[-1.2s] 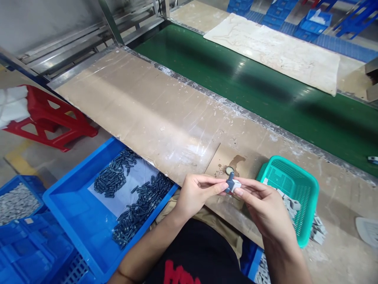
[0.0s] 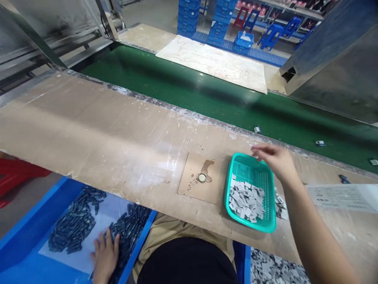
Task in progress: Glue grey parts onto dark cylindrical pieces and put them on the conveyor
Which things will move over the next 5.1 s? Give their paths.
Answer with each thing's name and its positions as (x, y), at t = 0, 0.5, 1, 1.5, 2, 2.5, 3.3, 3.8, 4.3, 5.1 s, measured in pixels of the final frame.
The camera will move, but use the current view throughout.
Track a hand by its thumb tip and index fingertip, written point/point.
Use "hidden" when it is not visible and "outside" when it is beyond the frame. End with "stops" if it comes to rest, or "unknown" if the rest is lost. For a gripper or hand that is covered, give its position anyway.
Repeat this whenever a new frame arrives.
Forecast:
small grey part: hidden (242, 181) (248, 180) (184, 190) (156, 201) hidden (250, 126) (263, 148) stops
dark cylindrical piece: hidden hidden (106, 241) (130, 229) (141, 218) hidden (248, 123) (261, 144) stops
small grey part: hidden hidden hidden hidden hidden hidden hidden hidden (249, 184) (190, 191)
dark cylindrical piece: hidden hidden hidden hidden hidden hidden hidden hidden (107, 236) (145, 227)
left hand: (116, 232)/(105, 227) (117, 244)/(117, 237) (105, 245)/(106, 240) (137, 226)/(138, 220) (167, 210)/(167, 206) (200, 200)/(197, 193) (78, 222)/(82, 217) (127, 229)/(124, 225) (115, 231)/(117, 229) (157, 222)/(158, 218)
right hand: (252, 151)/(250, 148) (235, 177)/(232, 176) (239, 174)/(242, 169) (207, 180)/(202, 173) (208, 183)/(205, 176) (202, 202)/(201, 192) (254, 125)/(256, 123) (232, 183)/(231, 181) (251, 175)/(244, 175) (206, 181)/(205, 176)

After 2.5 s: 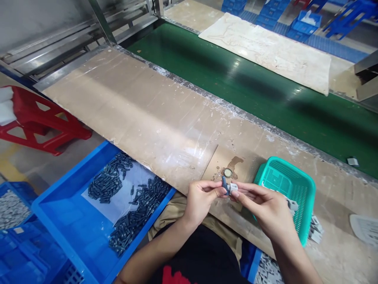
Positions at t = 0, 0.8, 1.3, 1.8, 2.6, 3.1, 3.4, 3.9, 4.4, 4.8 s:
small grey part: hidden (311, 126) (360, 149) stops
dark cylindrical piece: hidden (313, 121) (356, 144) stops
small grey part: hidden hidden hidden (309, 188) (239, 177) (240, 188) (236, 200) (301, 141) (358, 141) (358, 141)
dark cylindrical piece: hidden hidden hidden (132, 197) (182, 199) (210, 193) (228, 198) (295, 139) (354, 139) (354, 139)
left hand: (232, 191)/(226, 184) (118, 179)/(120, 176) (147, 198)/(143, 193) (137, 196)/(139, 195) (183, 199)/(182, 196) (213, 190)/(211, 184) (231, 192)/(229, 185) (190, 174)/(187, 163) (151, 180)/(147, 175) (150, 189)/(152, 183)
right hand: (233, 193)/(230, 184) (307, 128)/(309, 125) (262, 184)/(259, 182) (289, 181)/(279, 180) (234, 175)/(232, 171) (240, 183)/(239, 177) (235, 197)/(235, 190) (282, 139)/(278, 139) (272, 175)/(267, 170) (269, 180)/(265, 178)

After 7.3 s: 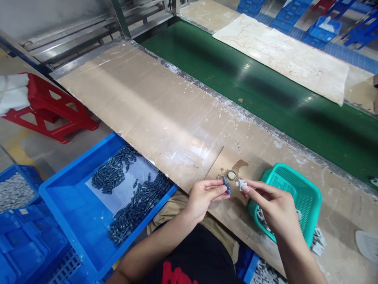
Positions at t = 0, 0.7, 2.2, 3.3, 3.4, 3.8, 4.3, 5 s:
small grey part: (242, 185) (238, 188) (373, 172) stops
dark cylindrical piece: (226, 185) (232, 185) (361, 165) stops
small grey part: hidden hidden (309, 198) (234, 177) (237, 178) (242, 181) (231, 179) (232, 196)
dark cylindrical piece: hidden hidden (149, 179) (181, 203) (189, 200) (218, 188) (204, 188) (221, 194)
left hand: (228, 188)/(225, 183) (235, 190)/(233, 185) (149, 181)/(150, 179) (184, 199)/(185, 196) (193, 197)/(194, 193) (219, 186)/(217, 179) (212, 186)/(210, 180) (230, 190)/(227, 183)
right hand: (243, 187)/(241, 182) (238, 192)/(235, 186) (288, 195)/(278, 185) (237, 178)/(236, 174) (239, 178)/(238, 174) (242, 183)/(244, 178) (236, 179)/(236, 176) (239, 194)/(243, 187)

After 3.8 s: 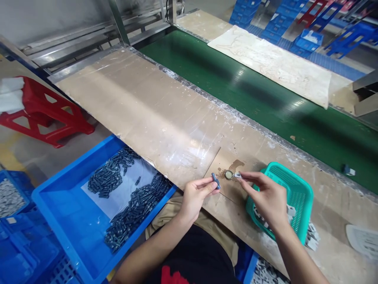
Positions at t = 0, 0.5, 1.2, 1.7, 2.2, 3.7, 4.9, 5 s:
small grey part: (238, 175) (228, 175) (229, 188) (225, 189) (309, 138) (337, 156) stops
dark cylindrical piece: (216, 181) (203, 181) (219, 186) (221, 187) (307, 135) (333, 157) stops
small grey part: hidden hidden hidden hidden hidden (267, 175) (228, 173) (226, 173)
dark cylindrical piece: hidden hidden hidden hidden hidden (165, 185) (203, 179) (203, 179)
left hand: (217, 184)/(215, 178) (211, 185)/(208, 179) (228, 187)/(225, 181) (231, 187)/(228, 185) (142, 171)/(145, 166) (160, 184)/(161, 182) (213, 186)/(212, 180) (212, 186)/(211, 180)
right hand: (239, 181)/(240, 176) (233, 177)/(233, 175) (236, 191)/(240, 185) (229, 192)/(231, 186) (304, 132)/(301, 136) (248, 180)/(246, 172) (233, 176)/(232, 171) (232, 176)/(231, 172)

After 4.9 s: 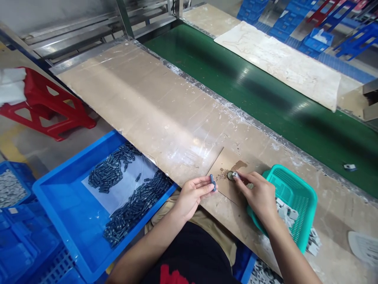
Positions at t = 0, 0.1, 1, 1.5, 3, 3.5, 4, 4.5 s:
small grey part: (234, 175) (233, 175) (235, 198) (286, 146) (359, 156) stops
dark cylindrical piece: (213, 182) (212, 182) (229, 197) (282, 143) (354, 157) stops
small grey part: hidden hidden hidden hidden (247, 174) (236, 174) (246, 184) (233, 189)
dark cylindrical piece: hidden hidden hidden hidden (147, 179) (171, 192) (211, 185) (227, 184)
left hand: (216, 186)/(214, 180) (215, 186)/(213, 180) (234, 194)/(228, 189) (209, 170)/(206, 157) (151, 180)/(147, 178) (168, 186)/(170, 184) (208, 185)/(205, 174) (228, 189)/(221, 178)
right hand: (236, 177)/(235, 172) (235, 177)/(233, 173) (234, 199)/(233, 191) (282, 144)/(283, 143) (240, 176)/(236, 168) (237, 178)/(231, 173) (240, 184)/(239, 177) (232, 196)/(232, 187)

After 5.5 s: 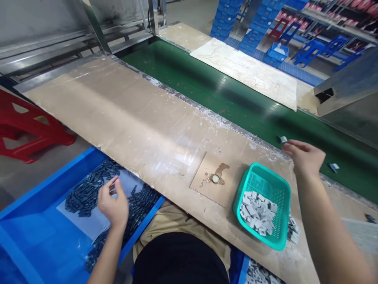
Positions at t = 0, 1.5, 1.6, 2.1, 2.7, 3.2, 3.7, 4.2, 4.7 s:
small grey part: (283, 140) (308, 164) stops
dark cylindrical piece: (279, 140) (303, 163) stops
small grey part: hidden (233, 179) (225, 178) (213, 181) (212, 195) (207, 198) (282, 137) (295, 140) (295, 140)
dark cylindrical piece: hidden (145, 201) (155, 202) (169, 201) (200, 193) (204, 195) (281, 134) (291, 139) (291, 139)
left hand: (121, 182)/(117, 178) (145, 199)/(150, 196) (155, 198)/(159, 197) (175, 201)/(178, 198) (209, 192)/(208, 186) (213, 192)/(213, 186) (129, 182)/(135, 177) (143, 204)/(144, 196) (143, 201)/(143, 200)
right hand: (283, 142)/(283, 144) (234, 180)/(232, 172) (226, 179)/(225, 174) (220, 181)/(217, 176) (221, 196)/(219, 185) (215, 199)/(214, 187) (281, 131)/(277, 133) (263, 189)/(260, 187) (247, 201)/(244, 194)

